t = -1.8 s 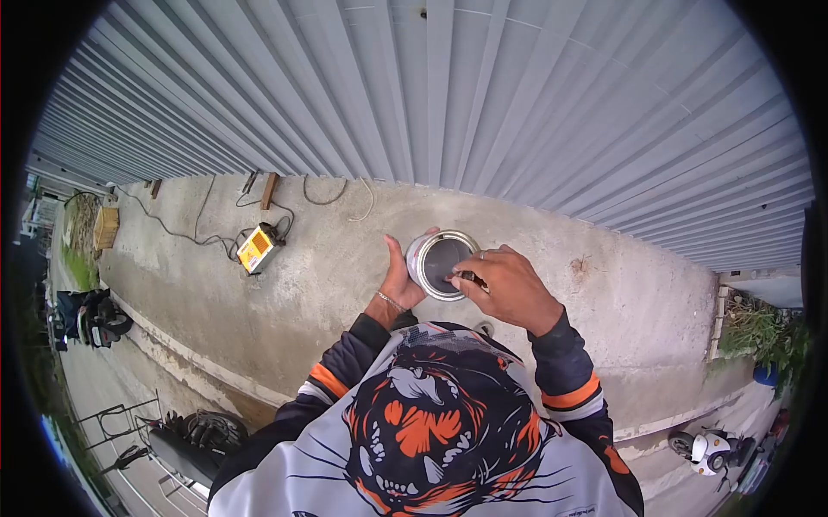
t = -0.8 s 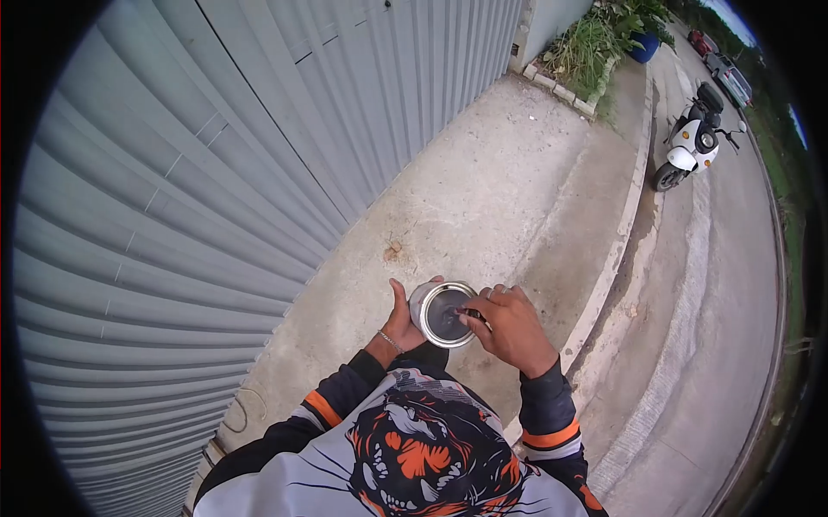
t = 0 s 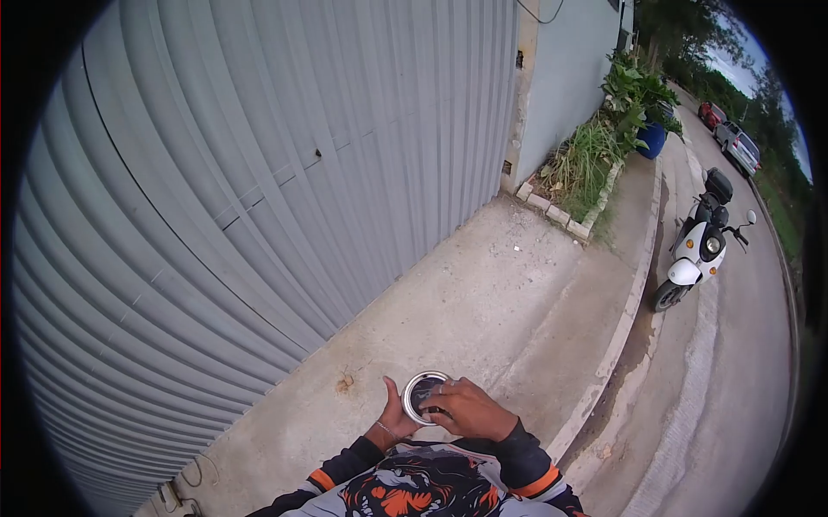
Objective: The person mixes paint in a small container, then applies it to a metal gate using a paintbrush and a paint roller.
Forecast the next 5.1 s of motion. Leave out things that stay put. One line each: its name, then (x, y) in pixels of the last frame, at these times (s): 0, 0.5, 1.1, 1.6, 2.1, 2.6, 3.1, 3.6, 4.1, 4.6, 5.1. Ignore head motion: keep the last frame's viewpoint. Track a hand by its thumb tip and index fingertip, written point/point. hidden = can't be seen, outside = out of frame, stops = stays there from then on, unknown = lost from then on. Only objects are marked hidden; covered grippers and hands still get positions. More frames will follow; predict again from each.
paint can with red label: (427, 397) (408, 462) outside outside outside outside outside outside outside (183, 487) (179, 421)
small red-handled paintbrush: (428, 408) (450, 470) outside outside outside outside hidden hidden outside (153, 506) (146, 434)
left hand: (382, 374)/(436, 378) (374, 477)/(418, 446) outside outside unknown
right hand: (430, 420)/(425, 407) (459, 480)/(448, 471) outside outside unknown

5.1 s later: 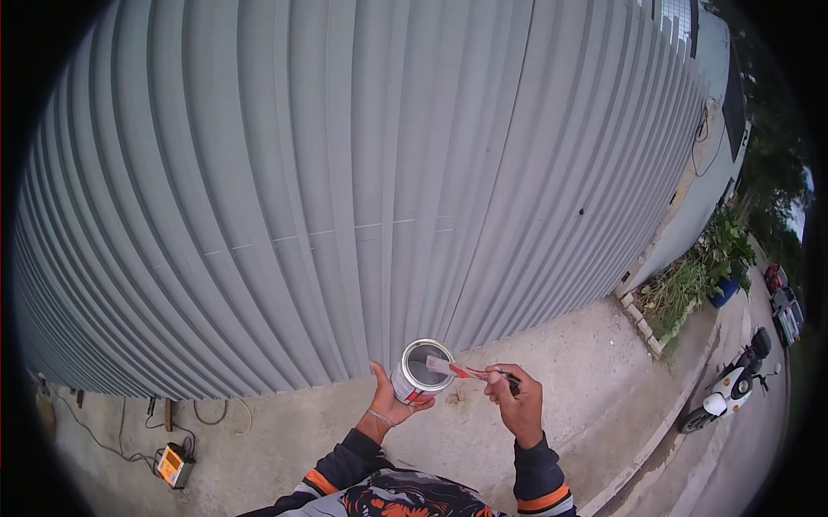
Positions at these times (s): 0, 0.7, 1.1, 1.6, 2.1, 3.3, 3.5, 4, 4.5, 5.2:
paint can with red label: (423, 371) (403, 337) (399, 349) (398, 349) (403, 346) (462, 342) (472, 341) (476, 373) (482, 482) (537, 487)
small red-handled paintbrush: (466, 374) (516, 42) outside outside outside (569, 284) (567, 312) (555, 329) (528, 492) (578, 478)
left hand: (368, 360)/(424, 364) (356, 338)/(409, 331) (356, 352)/(400, 347) (355, 352)/(395, 353) (367, 351)/(398, 347) unknown
right hand: (494, 374)/(489, 370) (544, 57)/(534, 55) outside outside outside unknown

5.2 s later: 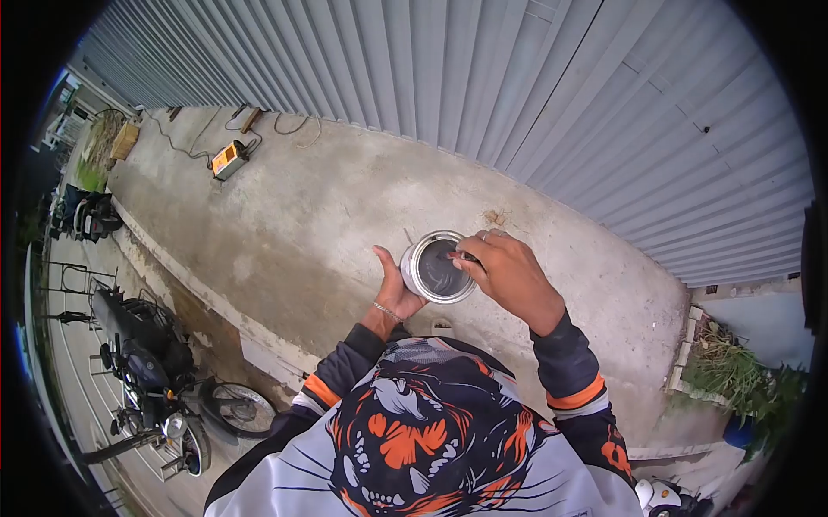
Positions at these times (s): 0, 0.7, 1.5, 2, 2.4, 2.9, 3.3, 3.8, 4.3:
paint can with red label: (439, 266) (391, 307) (443, 333) (585, 371) (652, 376) (707, 372) (725, 359) (736, 338) (744, 326)
small red-handled paintbrush: (458, 256) (428, 330) (498, 415) (636, 447) (683, 427) (729, 399) (744, 382) (754, 357) (764, 343)
left hand: (369, 244)/(436, 244) (337, 302)/(394, 290) (403, 306)/(455, 327) (576, 345)/(593, 370) (661, 342)/(655, 372) (718, 340)/(707, 368) (729, 335)/(724, 356) (741, 317)/(736, 334) (749, 306)/(744, 322)
right hand: (458, 267)/(463, 255) (427, 338)/(435, 324) (500, 427)/(509, 414) (631, 459)/(638, 448) (677, 441)/(680, 436) (727, 410)/(727, 408) (743, 392)/(742, 390) (753, 367)/(753, 364) (762, 353)/(763, 350)

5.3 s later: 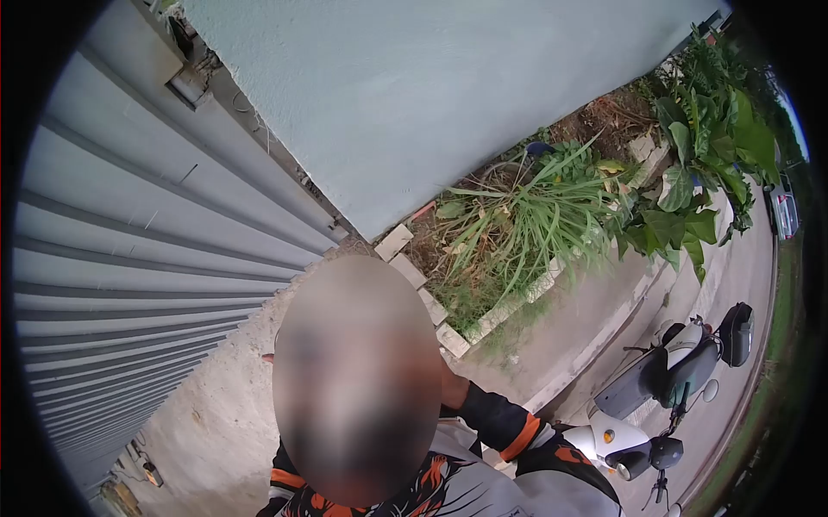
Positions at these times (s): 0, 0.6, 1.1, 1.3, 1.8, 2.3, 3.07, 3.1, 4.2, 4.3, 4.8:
paint can with red label: hidden (250, 476) outside outside outside outside outside outside outside stops
small red-handled paintbrush: hidden (218, 452) (228, 453) (222, 451) outside outside hidden hidden outside stops
left hand: (262, 355)/(313, 328) (237, 494)/(246, 463) outside outside outside outside outside outside outside stops
right hand: (377, 364)/(368, 348) (253, 444)/(252, 436) (230, 441)/(234, 436) (224, 442)/(227, 438) outside outside outside outside outside outside outside

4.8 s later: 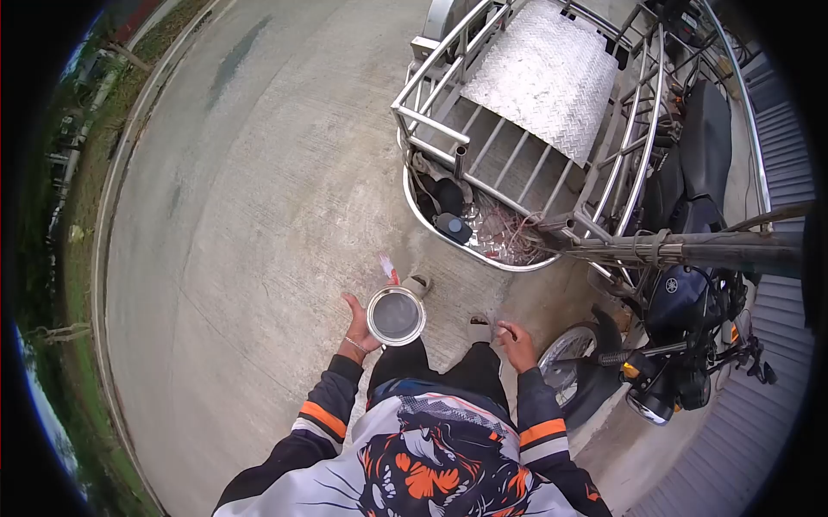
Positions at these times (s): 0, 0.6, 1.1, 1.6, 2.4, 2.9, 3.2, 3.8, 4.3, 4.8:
paint can with red label: (396, 317) (416, 223) (403, 216) (417, 351) hidden hidden (693, 498) (776, 377) (803, 285) (796, 198)
small red-handled paintbrush: (392, 274) (423, 192) (428, 200) (428, 277) hidden hidden hidden hidden hidden hidden
left hand: (341, 293)/(397, 290) (393, 185)/(420, 211) (372, 190)/(404, 210) (390, 310)/(436, 324) unknown
right hand: (502, 333)/(498, 327) (449, 392)/(448, 389) (445, 416)/(444, 410) (423, 477)/(422, 471) unknown

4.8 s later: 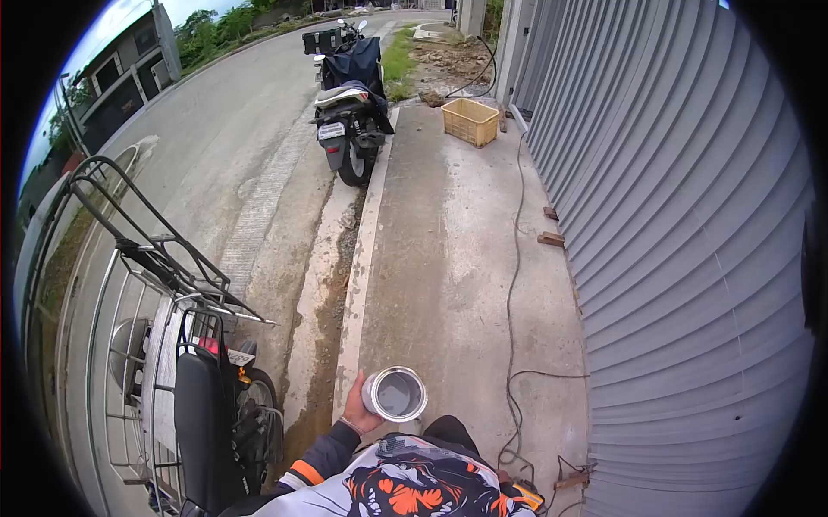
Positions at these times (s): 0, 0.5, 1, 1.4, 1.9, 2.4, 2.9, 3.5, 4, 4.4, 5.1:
paint can with red label: (395, 394) (438, 189) (439, 106) (453, 89) (458, 74) (448, 75) (447, 82) (445, 88) (443, 90) (448, 83) (455, 66)
small paint roller with red and yellow handle: hidden hidden hidden hidden hidden (471, 115) (471, 115) (471, 115) (472, 126) (475, 96) (500, 46)
left hand: (360, 369)/(393, 372) (413, 177)/(438, 179) (440, 100)/(443, 103) (449, 83)/(457, 86) (448, 70)/(459, 73) (441, 73)/(451, 75) (440, 84)/(450, 84) (440, 90)/(446, 91) (437, 92)/(444, 93) (444, 84)/(451, 85) (457, 64)/(465, 67)
right hand: (478, 467)/(481, 465) (504, 272)/(506, 287) (462, 97)/(446, 103) (466, 89)/(455, 88) (468, 80)/(461, 81) (483, 105)/(481, 107) (466, 105)/(464, 107) (479, 126)/(481, 128) (486, 136)/(491, 137) (480, 107)/(484, 106) (503, 54)/(514, 64)

